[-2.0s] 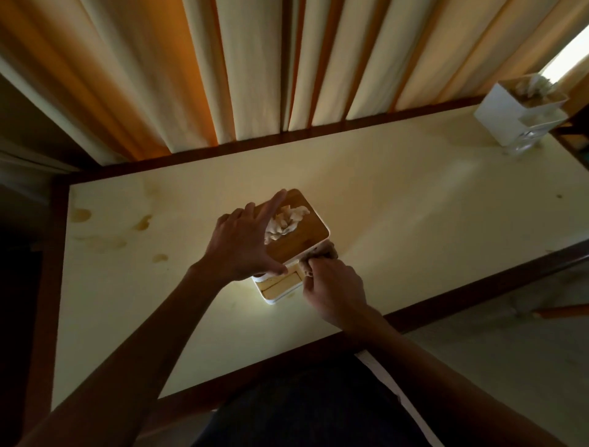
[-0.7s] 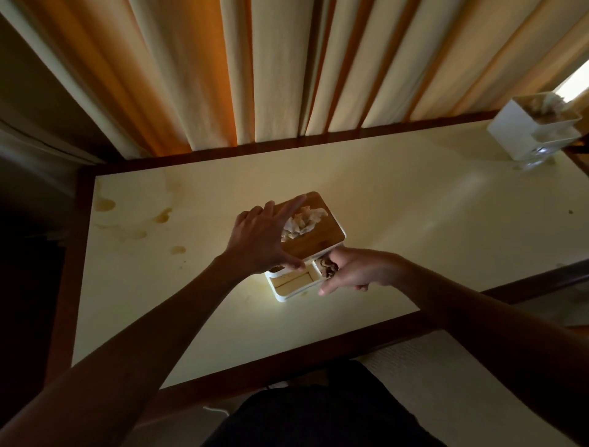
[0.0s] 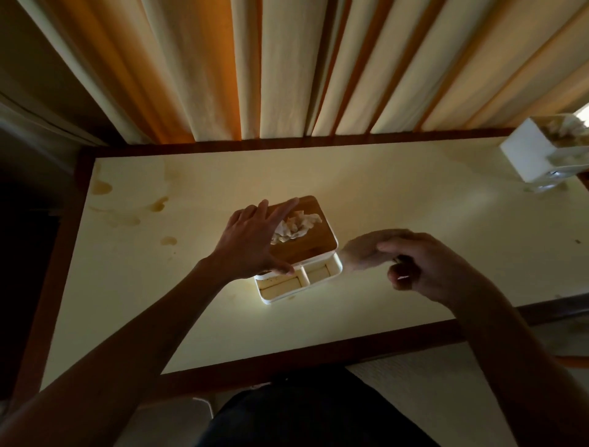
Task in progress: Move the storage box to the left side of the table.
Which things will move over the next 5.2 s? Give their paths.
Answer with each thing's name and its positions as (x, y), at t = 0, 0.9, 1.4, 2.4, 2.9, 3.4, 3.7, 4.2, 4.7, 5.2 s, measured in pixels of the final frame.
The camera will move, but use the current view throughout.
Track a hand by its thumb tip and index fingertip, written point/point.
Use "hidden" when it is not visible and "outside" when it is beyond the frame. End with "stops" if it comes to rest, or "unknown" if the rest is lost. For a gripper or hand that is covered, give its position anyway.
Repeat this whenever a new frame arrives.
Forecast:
white tissue storage box with wooden lid: (294, 247) (297, 244) (297, 243) (294, 248) (294, 249) (292, 251) (292, 250) (289, 255) stops
brown towel: (373, 250) (388, 243) (322, 273) (310, 281) (313, 282) (401, 228) (346, 239) (319, 282) (304, 288) (307, 287)
left hand: (298, 272)/(291, 197) (298, 270)/(292, 199) (298, 272)/(292, 202) (294, 273)/(290, 201) (293, 274)/(292, 200) (293, 273)/(290, 201) (292, 272)/(289, 200) (283, 280)/(301, 207) (277, 279)/(296, 207) (279, 280)/(293, 200)
right hand: (376, 247)/(369, 252) (376, 251)/(375, 240) (326, 291)/(312, 272) (330, 297)/(329, 296) (329, 288)/(326, 298) (398, 222)/(395, 233) (341, 250)/(333, 240) (350, 290)/(312, 287) (330, 295)/(317, 297) (338, 290)/(326, 292)

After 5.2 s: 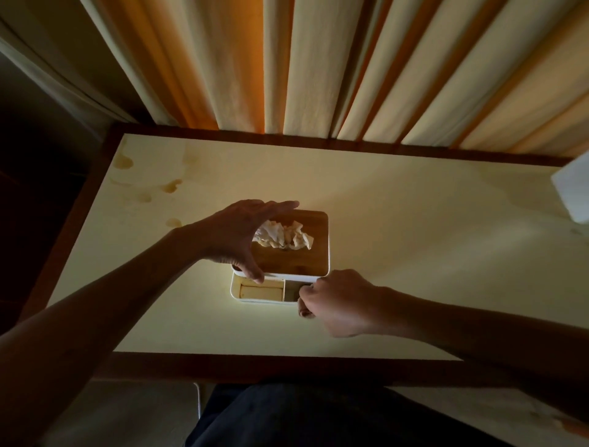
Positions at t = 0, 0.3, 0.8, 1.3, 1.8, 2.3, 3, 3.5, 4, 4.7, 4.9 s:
white tissue storage box with wooden lid: (282, 255) (282, 255) (283, 239) (265, 250) (265, 247) (259, 251) stops
brown towel: (297, 294) (298, 294) (352, 273) (324, 260) (303, 267) (290, 279) (291, 270) (294, 254) (284, 278) (333, 243) (291, 272)
left hand: (268, 281)/(296, 201) (269, 283)/(296, 203) (289, 268)/(270, 181) (265, 295)/(296, 193) (255, 290)/(310, 204) (253, 295)/(284, 201) (258, 292)/(277, 200) (258, 291)/(277, 202) (256, 292)/(277, 202) (253, 291)/(281, 205) (253, 293)/(281, 205)
right hand: (329, 303)/(316, 303) (327, 307)/(314, 308) (355, 280)/(347, 275) (311, 253)/(309, 253) (282, 254)/(286, 258) (260, 254)/(277, 279) (276, 229)/(276, 272) (290, 212)/(281, 256) (270, 226)/(265, 270) (335, 241)/(330, 239) (285, 292)/(293, 262)

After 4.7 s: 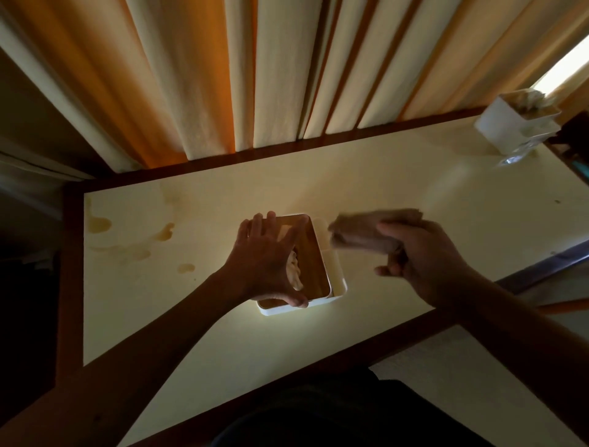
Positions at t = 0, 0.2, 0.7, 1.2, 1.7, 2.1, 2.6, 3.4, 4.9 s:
white tissue storage box with wooden lid: (296, 264) (296, 264) (295, 264) (294, 264) (290, 265) (294, 258) (302, 267) (306, 264) (372, 222)
brown towel: (373, 231) (336, 271) (332, 274) (334, 279) (335, 282) (308, 302) (340, 254) (290, 309) (405, 290)
left hand: (308, 302)/(304, 214) (309, 303)/(303, 214) (309, 303)/(299, 213) (310, 301)/(299, 212) (307, 306)/(305, 216) (267, 287)/(268, 200) (294, 302)/(261, 218) (296, 296)/(263, 214) (369, 244)/(339, 173)
right hand: (374, 228)/(368, 229) (340, 290)/(332, 262) (353, 293)/(352, 292) (354, 299)/(348, 298) (353, 297)/(349, 298) (326, 315)/(327, 315) (344, 276)/(330, 249) (299, 324)/(289, 317) (414, 298)/(403, 285)

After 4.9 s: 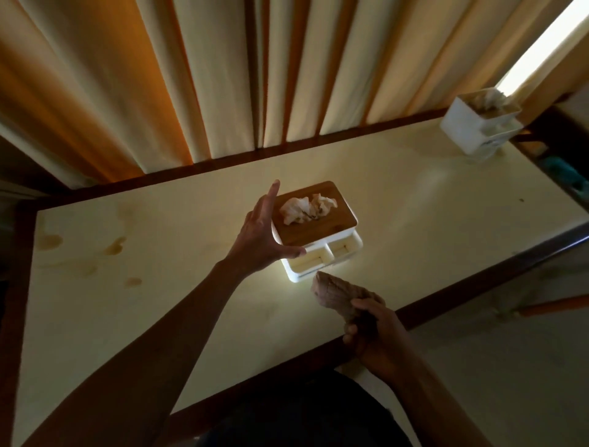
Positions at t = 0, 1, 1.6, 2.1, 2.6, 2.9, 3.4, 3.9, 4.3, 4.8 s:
white tissue storage box with wooden lid: (316, 229) (327, 213) stops
brown towel: (342, 297) (362, 311) (367, 306) (361, 298) (362, 292) (357, 283) (357, 285) (372, 286) (350, 297) (343, 296)
left hand: (309, 251)/(276, 182) (371, 292)/(348, 279) (347, 293)/(343, 285) (323, 278)/(338, 296) (344, 287)/(347, 290) (343, 290)/(343, 279) (342, 290)/(346, 276) (353, 295)/(353, 284) (322, 288)/(323, 270) (342, 312)/(321, 287)
right hand: (348, 305)/(344, 292) (363, 316)/(356, 311) (370, 288)/(375, 299) (368, 286)/(383, 289) (369, 278)/(349, 267) (375, 273)/(357, 260) (382, 279)/(367, 279) (393, 279)/(400, 272) (367, 268)/(360, 256) (358, 303)/(346, 282)

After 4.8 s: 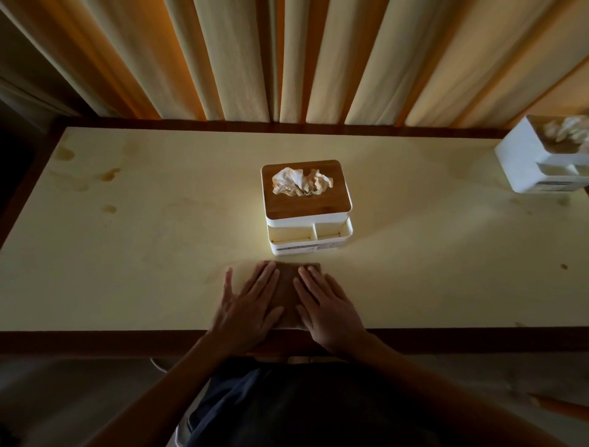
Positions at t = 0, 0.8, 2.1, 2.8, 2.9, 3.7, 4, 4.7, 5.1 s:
brown towel: (288, 293) (218, 271) (121, 209) (117, 141) (110, 126) (48, 185) (30, 160) (89, 130) (123, 194)
left hand: (279, 307)/(272, 276) (152, 277)/(138, 253) (33, 233)/(13, 218) (14, 180)/(29, 199) (12, 180)/(27, 200) (7, 183)/(30, 198) outside/(25, 199) outside/(13, 178) (2, 222)/(16, 212)
right hand: (297, 305)/(299, 280) (207, 291)/(211, 260) (120, 220)/(151, 204) (125, 159)/(146, 143) (116, 141)/(136, 124) (63, 215)/(53, 193) (34, 187)/(38, 166) (100, 145)/(123, 131) (142, 215)/(150, 191)

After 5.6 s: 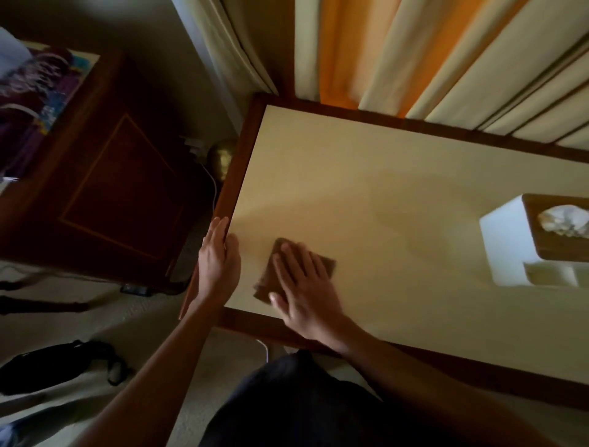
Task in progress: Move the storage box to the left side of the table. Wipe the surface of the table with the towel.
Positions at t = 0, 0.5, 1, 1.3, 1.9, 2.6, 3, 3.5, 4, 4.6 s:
white tissue storage box with wooden lid: (543, 240) (543, 240) (543, 240) (543, 240) (543, 240) (504, 221) (399, 190) (306, 161) (294, 123) (296, 126)
brown towel: (293, 274) (361, 296) (409, 324) (465, 326) (521, 327) (527, 321) stops
left hand: (230, 233)/(227, 219) (258, 301)/(250, 281) (364, 312)/(355, 287) (408, 298)/(400, 276) (497, 281)/(494, 273) (501, 255)/(485, 230) (387, 233)/(381, 213) (275, 189)/(275, 171) (258, 137)/(258, 130) (258, 136)/(260, 140)
right hand: (272, 293)/(279, 256) (343, 305)/(369, 280) (396, 344)/(416, 312) (455, 336)/(480, 313) (549, 311)/(558, 306) (583, 259)/(577, 266) (465, 215)/(466, 223) (348, 186)/(349, 189) (326, 144)/(327, 148) (327, 148)/(329, 150)

